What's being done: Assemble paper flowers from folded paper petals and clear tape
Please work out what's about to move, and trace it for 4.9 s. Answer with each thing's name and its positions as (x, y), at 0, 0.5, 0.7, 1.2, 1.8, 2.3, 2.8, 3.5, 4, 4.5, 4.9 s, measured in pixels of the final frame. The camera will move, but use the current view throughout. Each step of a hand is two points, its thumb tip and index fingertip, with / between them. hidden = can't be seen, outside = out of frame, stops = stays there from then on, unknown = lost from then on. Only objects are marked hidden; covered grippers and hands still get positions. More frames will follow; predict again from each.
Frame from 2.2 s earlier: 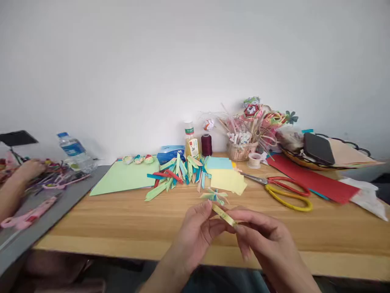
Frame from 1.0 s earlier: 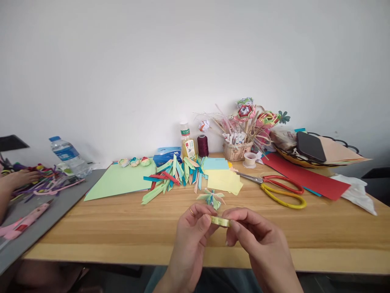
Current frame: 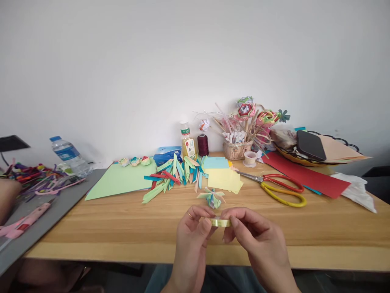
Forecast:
roll of clear yellowish tape: (220, 222) (219, 216) (225, 222) (224, 230) (228, 233) (227, 237) (225, 231) (218, 233) (218, 242) (217, 246) (217, 241)
left hand: (208, 216)/(207, 220) (205, 208)/(211, 214) (214, 217)/(218, 219) (218, 230)/(212, 234) (223, 234)/(212, 236) (221, 237)/(209, 238) (218, 230)/(208, 236) (217, 237)/(210, 237) (222, 249)/(228, 243) (237, 258)/(228, 245) (232, 252)/(227, 239)
right hand: (225, 214)/(224, 220) (227, 219)/(222, 212) (230, 224)/(224, 220) (227, 228)/(224, 225) (232, 232)/(224, 228) (233, 234)/(226, 228) (229, 232)/(222, 224) (225, 231)/(223, 225) (230, 237)/(224, 243) (233, 242)/(229, 249) (229, 241)/(226, 250)

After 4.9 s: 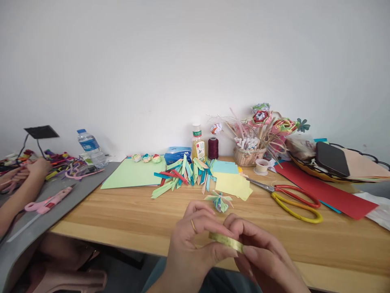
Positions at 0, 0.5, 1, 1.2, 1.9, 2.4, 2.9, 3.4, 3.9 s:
roll of clear yellowish tape: (226, 241) (227, 244) (227, 248) (226, 249) (226, 250) (225, 249) (233, 251) stops
left hand: (241, 252)/(236, 240) (243, 257)/(235, 242) (250, 270)/(240, 249) (250, 268)/(239, 253) (242, 265)/(239, 246) (230, 258)/(233, 240) (236, 262)/(237, 243) (237, 257)/(240, 244) (234, 255)/(234, 241)
right hand: (239, 242)/(234, 251) (238, 247)/(239, 256) (234, 255)/(243, 259) (233, 256)/(241, 258) (232, 254)/(235, 255) (232, 251)/(228, 259) (233, 252)/(238, 280) (228, 247)/(235, 264) (231, 250)/(239, 273)

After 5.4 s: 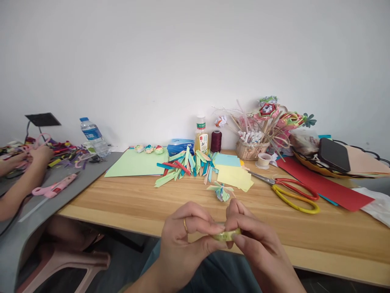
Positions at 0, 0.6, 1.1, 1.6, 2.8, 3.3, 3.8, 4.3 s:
roll of clear yellowish tape: (227, 235) (205, 229) (204, 220) (205, 216) (203, 215) (196, 215) (203, 207) (204, 205)
left hand: (227, 243)/(227, 234) (201, 233)/(202, 224) (204, 221)/(209, 213) (206, 216)/(213, 210) (206, 221)/(207, 209) (213, 221)/(204, 217) (207, 213)/(203, 204) (207, 212)/(206, 207)
right hand: (228, 229)/(224, 243) (210, 229)/(201, 241) (205, 218)/(203, 235) (205, 210)/(208, 230) (211, 219)/(204, 205) (210, 210)/(199, 200) (208, 207)/(204, 203) (213, 207)/(211, 189)

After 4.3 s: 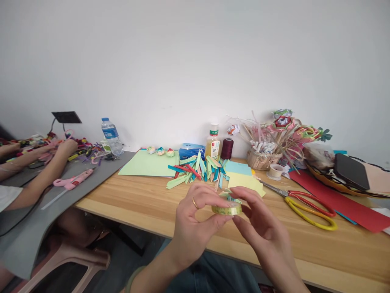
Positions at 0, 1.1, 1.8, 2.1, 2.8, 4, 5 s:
roll of clear yellowish tape: (227, 208) (228, 216) (230, 219) (230, 221) (234, 225) (235, 207) (253, 249)
left hand: (231, 215)/(232, 209) (246, 225)/(238, 218) (243, 227)/(240, 219) (245, 232)/(240, 222) (229, 229)/(227, 226) (231, 214)/(222, 210) (243, 253)/(236, 255)
right hand: (234, 211)/(232, 193) (240, 215)/(234, 218) (240, 220)/(233, 228) (241, 227)/(229, 240) (239, 230)/(230, 229) (238, 216)/(231, 211) (256, 255)/(248, 241)

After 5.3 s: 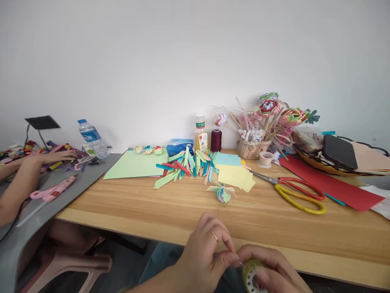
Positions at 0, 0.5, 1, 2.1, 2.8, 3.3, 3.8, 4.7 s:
roll of clear yellowish tape: (256, 278) (280, 245) (288, 241) (265, 200) (272, 213) (270, 222) (271, 223) (258, 210)
multicolored folded paper flower: (222, 193) (223, 194) (230, 196) (233, 206) (225, 203) (223, 210) (224, 213) (224, 200)
left hand: (241, 255)/(233, 257) (229, 201)/(214, 184) (220, 198)/(223, 188) (226, 210)/(227, 190) (230, 211)/(238, 189) (233, 216)/(239, 196) (232, 223)/(243, 202) (232, 203)/(229, 199)

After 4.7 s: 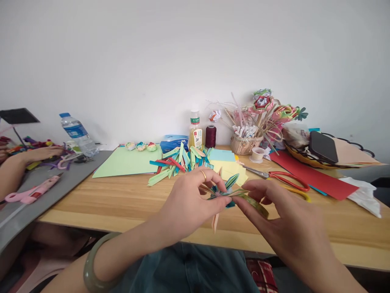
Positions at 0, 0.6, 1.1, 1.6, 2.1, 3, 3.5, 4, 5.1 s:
roll of clear yellowish tape: (253, 203) (252, 204) (236, 198) (233, 175) (234, 154) (241, 154) (253, 149) (253, 149) hidden
multicolored folded paper flower: (222, 195) (217, 201) (216, 202) (217, 183) (221, 168) (230, 171) (230, 169) (226, 172) (210, 150)
scissors with red and yellow handles: (277, 180) (277, 180) (277, 180) (273, 185) (269, 191) (260, 187) (272, 183) (262, 166) (254, 156)
left hand: (228, 197)/(225, 193) (221, 193)/(236, 187) (222, 196)/(220, 196) (223, 177)/(219, 178) (227, 158)/(222, 161) (232, 161)/(230, 162) (236, 160)/(233, 162) (234, 164)/(231, 165) (214, 156)/(217, 143)
right hand: (239, 194)/(244, 189) (242, 195)/(238, 196) (232, 195)/(228, 193) unknown

